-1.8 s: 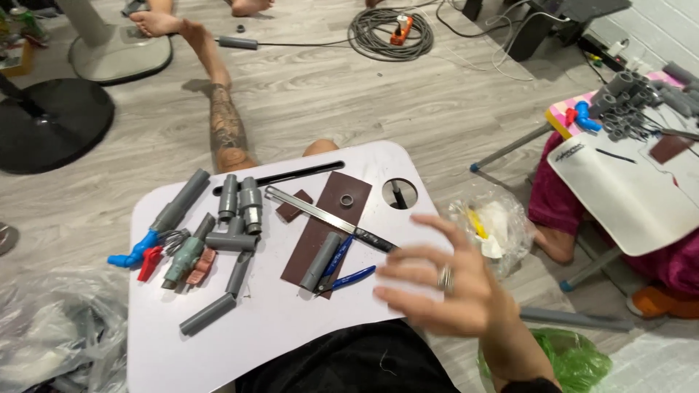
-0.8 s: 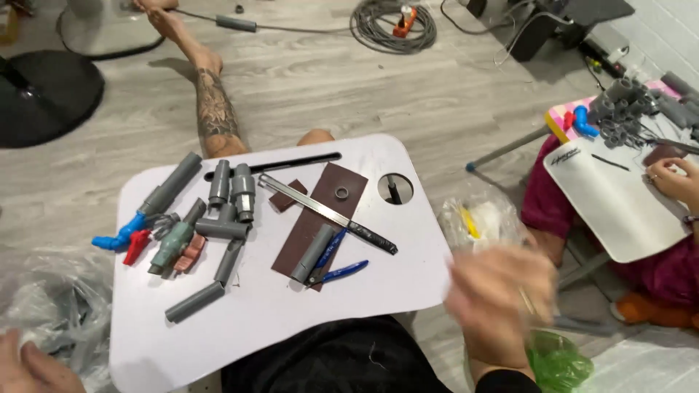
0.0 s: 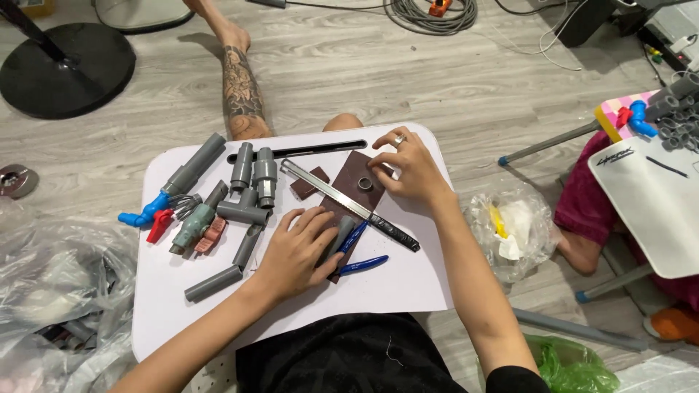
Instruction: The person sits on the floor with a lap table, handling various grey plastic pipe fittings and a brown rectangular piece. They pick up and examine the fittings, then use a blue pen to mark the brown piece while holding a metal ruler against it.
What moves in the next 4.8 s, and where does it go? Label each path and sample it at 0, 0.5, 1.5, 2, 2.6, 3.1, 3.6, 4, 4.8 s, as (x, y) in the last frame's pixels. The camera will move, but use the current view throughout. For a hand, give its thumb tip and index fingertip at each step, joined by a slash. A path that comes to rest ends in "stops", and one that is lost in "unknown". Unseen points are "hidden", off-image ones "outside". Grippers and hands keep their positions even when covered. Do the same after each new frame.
short grey plastic pipe: (336, 240) (338, 235) (340, 233) (304, 223) (307, 208) (309, 201) (305, 193) (293, 196) (292, 210)
small grey plastic ring: (365, 184) (365, 184) (356, 174) stops
left hand: (343, 250)/(337, 228) (345, 244)/(345, 225) (339, 244)/(344, 218) (318, 220)/(309, 191) (308, 213)/(298, 177) (310, 216)/(298, 175) (303, 207)/(294, 176) (287, 203)/(274, 177) (303, 215)/(289, 183)
right hand: (375, 171)/(374, 170) (365, 191)/(369, 180) (358, 184)/(358, 179) stops

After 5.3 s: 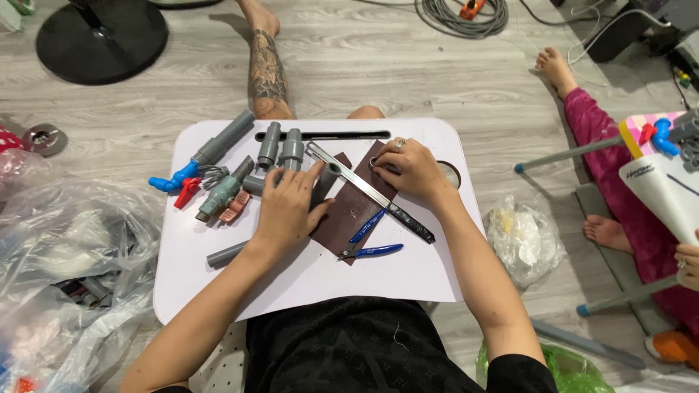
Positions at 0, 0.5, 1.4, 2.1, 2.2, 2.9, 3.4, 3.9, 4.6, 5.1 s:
short grey plastic pipe: (323, 184) (330, 179) (312, 185) (311, 183) (311, 185) (328, 189) (324, 196) (327, 199) (333, 201) (324, 198)
small grey plastic ring: (375, 163) (377, 164) (376, 167) (375, 165) (374, 165) (354, 171) (347, 186) (344, 191) (345, 192) (338, 193)
left hand: (334, 200)/(323, 161) (332, 188)/(318, 157) (321, 183)/(319, 164) (318, 184)/(322, 162) (321, 184)/(323, 162) (338, 198)/(334, 166) (336, 199)/(331, 181) (337, 202)/(336, 186) (341, 205)/(341, 187) (336, 200)/(332, 183)
right hand: (377, 170)/(380, 168) (378, 171)/(381, 169) (376, 172)/(379, 171) (377, 170)/(379, 169) (377, 173)/(379, 171) (352, 172)/(351, 158) (345, 187)/(339, 178) (342, 191)/(340, 182) (338, 201)/(346, 190) (351, 208)/(337, 187)

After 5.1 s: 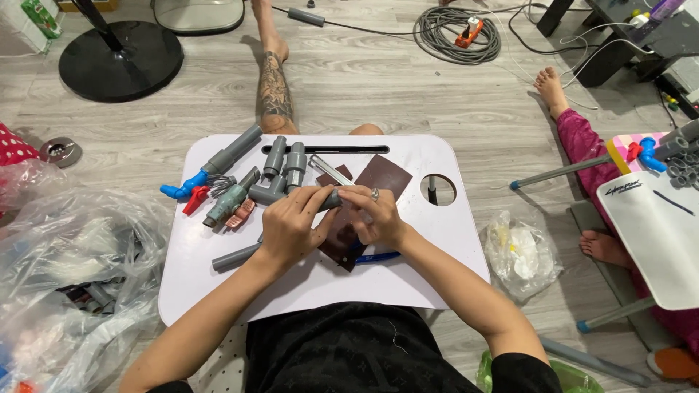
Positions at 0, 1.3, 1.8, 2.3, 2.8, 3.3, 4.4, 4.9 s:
short grey plastic pipe: (324, 202) (336, 216) stops
left hand: (336, 204)/(332, 188) (330, 192)/(337, 185) (331, 193)/(337, 184) (327, 189)/(332, 174) (321, 187)/(333, 175) (322, 190)/(333, 177) stops
right hand: (350, 210)/(336, 191) (326, 244)/(334, 192) (329, 246)/(328, 193) (330, 247)/(328, 196) (330, 252)/(332, 193) (327, 253)/(331, 192) stops

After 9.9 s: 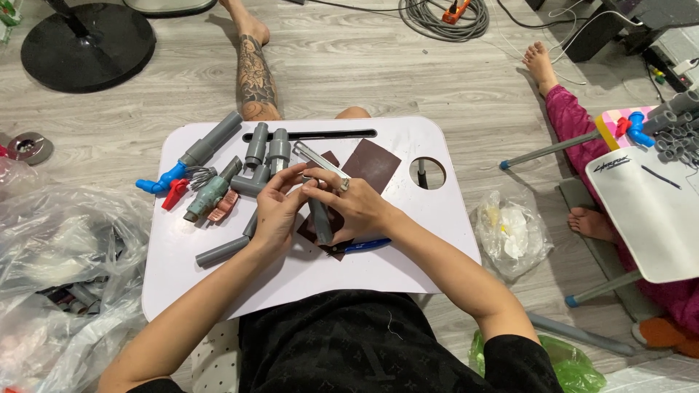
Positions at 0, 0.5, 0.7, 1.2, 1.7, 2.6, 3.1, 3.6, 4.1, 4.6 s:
left hand: (315, 184)/(305, 164) (315, 185)/(307, 165) (314, 184)/(306, 166) (313, 182)/(307, 170) (299, 181)/(308, 164) (300, 182)/(303, 164) (302, 180)/(308, 164) (310, 180)/(305, 168) stops

